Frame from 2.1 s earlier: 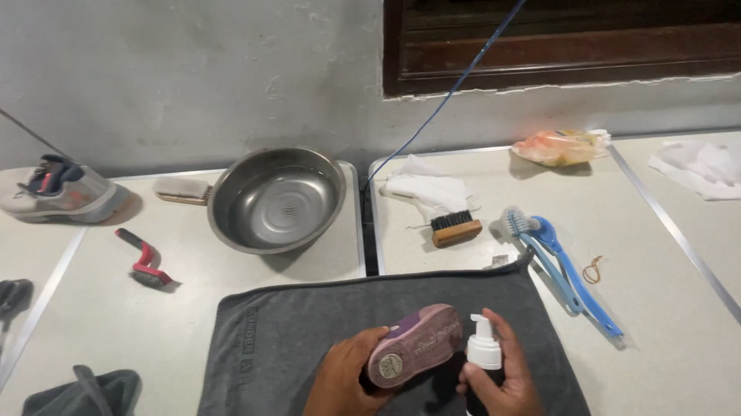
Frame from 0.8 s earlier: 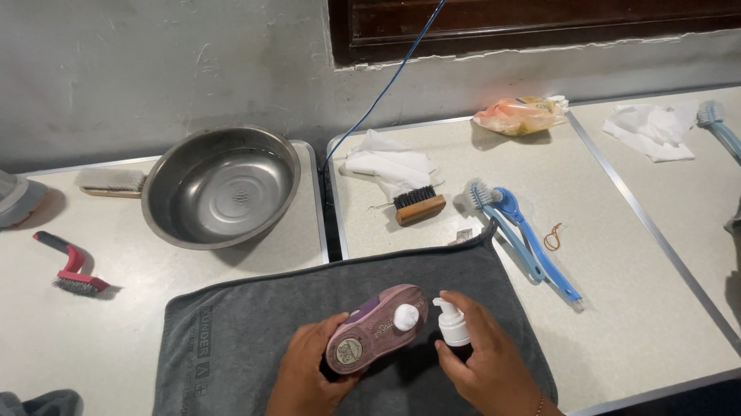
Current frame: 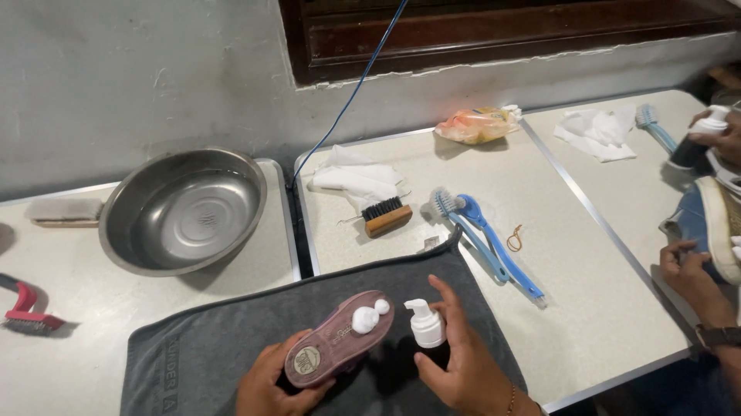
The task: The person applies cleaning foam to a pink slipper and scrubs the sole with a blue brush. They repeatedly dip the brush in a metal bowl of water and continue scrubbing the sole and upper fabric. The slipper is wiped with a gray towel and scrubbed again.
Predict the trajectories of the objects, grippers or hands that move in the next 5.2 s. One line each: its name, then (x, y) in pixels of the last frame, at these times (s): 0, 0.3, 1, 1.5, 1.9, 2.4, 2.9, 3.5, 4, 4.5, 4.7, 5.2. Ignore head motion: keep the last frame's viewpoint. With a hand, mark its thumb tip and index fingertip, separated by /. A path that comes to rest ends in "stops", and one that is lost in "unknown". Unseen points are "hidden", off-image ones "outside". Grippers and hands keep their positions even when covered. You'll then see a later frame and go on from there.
pink slipper: (339, 339) (329, 360) (332, 359) (334, 359) (336, 363) (333, 364) (335, 362) (338, 365) (337, 364) (323, 365) stops
black foam bottle with white pump: (430, 335) (458, 250) (421, 209) stops
bright blue long-handled brush: (497, 246) (497, 246) (486, 226) (525, 218) (291, 212) (234, 197) (259, 184) (456, 350) (432, 359) (410, 367) (417, 372) (414, 347)
left hand: (333, 384)/(312, 335) (297, 398)/(305, 344) unknown
right hand: (415, 352)/(432, 277) (446, 267)/(460, 221) (477, 233)/(482, 210) (530, 262)/(534, 266) (330, 255)/(312, 224) (272, 216)/(246, 196) (289, 227)/(281, 203) (594, 286)/(602, 301) unknown

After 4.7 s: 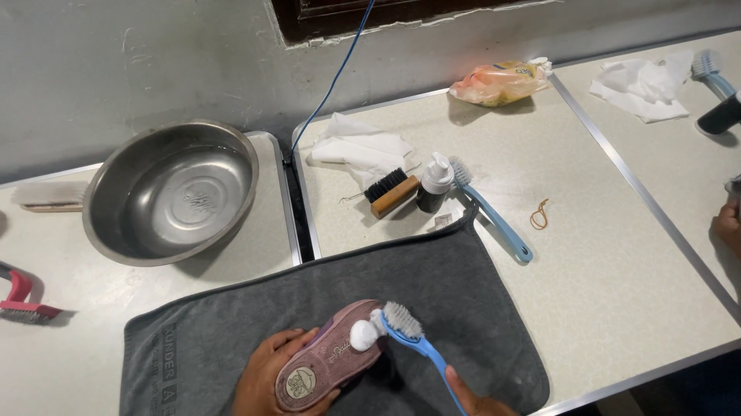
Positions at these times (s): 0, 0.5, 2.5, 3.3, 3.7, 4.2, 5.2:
pink slipper: (331, 355) (332, 352) (334, 352) (311, 317) stops
bright blue long-handled brush: (432, 352) (428, 333) hidden (427, 263) (394, 285) (376, 324) (403, 312)
left hand: (337, 397)/(315, 331) (338, 396)/(314, 331) (341, 391)/(317, 332) (316, 355)/(293, 302) stops
right hand: (454, 370)/(485, 369) (453, 393)/(440, 363) unknown

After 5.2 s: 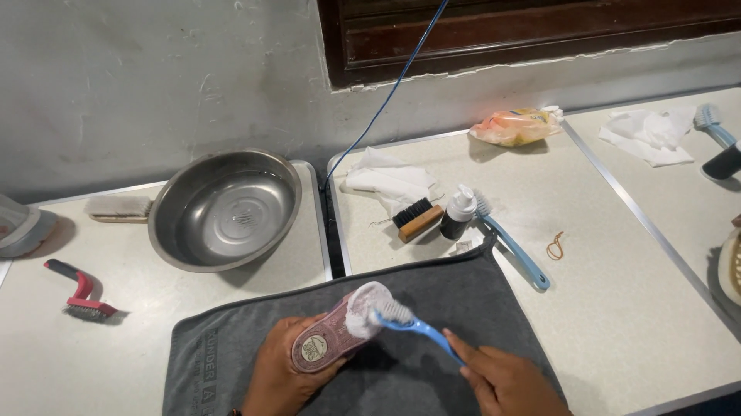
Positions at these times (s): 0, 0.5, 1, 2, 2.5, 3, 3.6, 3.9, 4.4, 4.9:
bright blue long-handled brush: (427, 330) (432, 326) (432, 330) (443, 322) (418, 322) (396, 329) (409, 357) (421, 311) (402, 316) (415, 331)
right hand: (462, 374)/(443, 330) (464, 367)/(445, 325) (469, 374)/(449, 329) (467, 372)/(456, 326) (449, 371)/(433, 327) (433, 376)/(416, 331) (450, 396)/(431, 353) (449, 361)/(438, 317) (432, 365)/(420, 321) (445, 381)/(433, 333)

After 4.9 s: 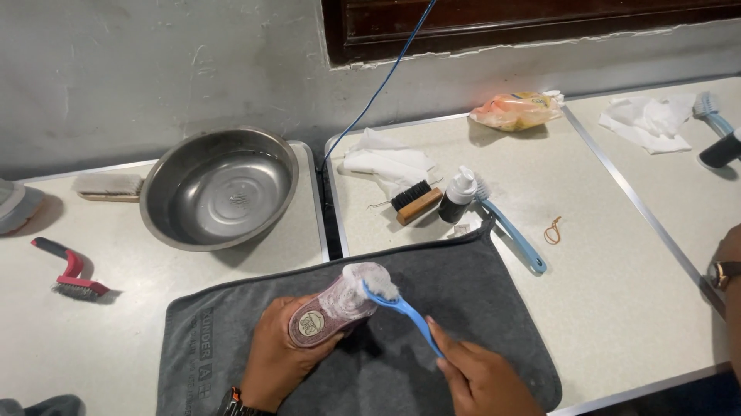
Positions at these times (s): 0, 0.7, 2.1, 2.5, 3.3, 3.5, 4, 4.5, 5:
bright blue long-handled brush: (412, 313) (420, 295) (414, 298) (405, 302) (393, 321) (415, 333) (395, 317) (391, 335) (419, 327)
left hand: (341, 337)/(325, 301) (343, 340)/(327, 302) (345, 336)/(335, 312) (344, 339)/(336, 312) (346, 337)/(336, 315) (347, 336)/(337, 312) (349, 336)/(336, 312) (345, 337)/(332, 308) (346, 338)/(330, 307)
right hand: (441, 362)/(430, 315) (444, 348)/(432, 304) (433, 355)/(425, 309) (427, 358)/(418, 313) (421, 372)/(409, 327) (441, 378)/(424, 339) (424, 373)/(413, 324) (424, 384)/(412, 333) (444, 379)/(436, 330)

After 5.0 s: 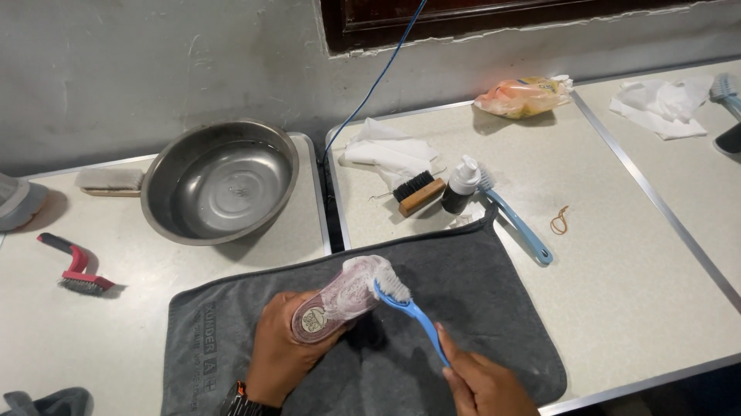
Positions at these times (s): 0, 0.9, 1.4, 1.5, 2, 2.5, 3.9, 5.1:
bright blue long-handled brush: (421, 317) (413, 316) (420, 332) (413, 320) (419, 320) (434, 317) (435, 302) (435, 318)
right hand: (446, 368)/(438, 320) (440, 372)/(431, 323) (449, 390)/(435, 340) (438, 378)/(430, 329) (442, 381)/(436, 328) (454, 378)/(447, 328) (449, 362)/(444, 314) (454, 375)/(448, 326)

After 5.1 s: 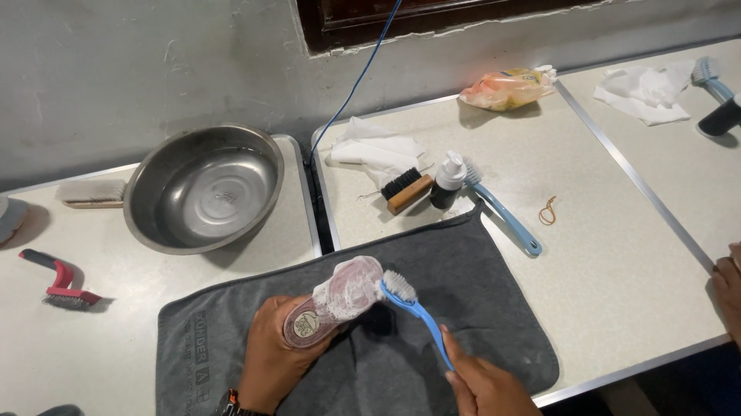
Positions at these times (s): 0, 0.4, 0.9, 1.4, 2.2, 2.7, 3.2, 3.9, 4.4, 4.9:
bright blue long-handled brush: (427, 318) (402, 293) (378, 293) (391, 296) (398, 325) (397, 316) (411, 284) (378, 322) (401, 276) (410, 282)
right hand: (448, 374)/(440, 325) (424, 350)/(415, 302) (403, 345)/(394, 298) (413, 352)/(405, 304) (432, 375)/(415, 324) (430, 370)/(416, 319) (435, 340)/(424, 292) (414, 369)/(398, 318) (424, 329)/(414, 284) (430, 339)/(421, 293)

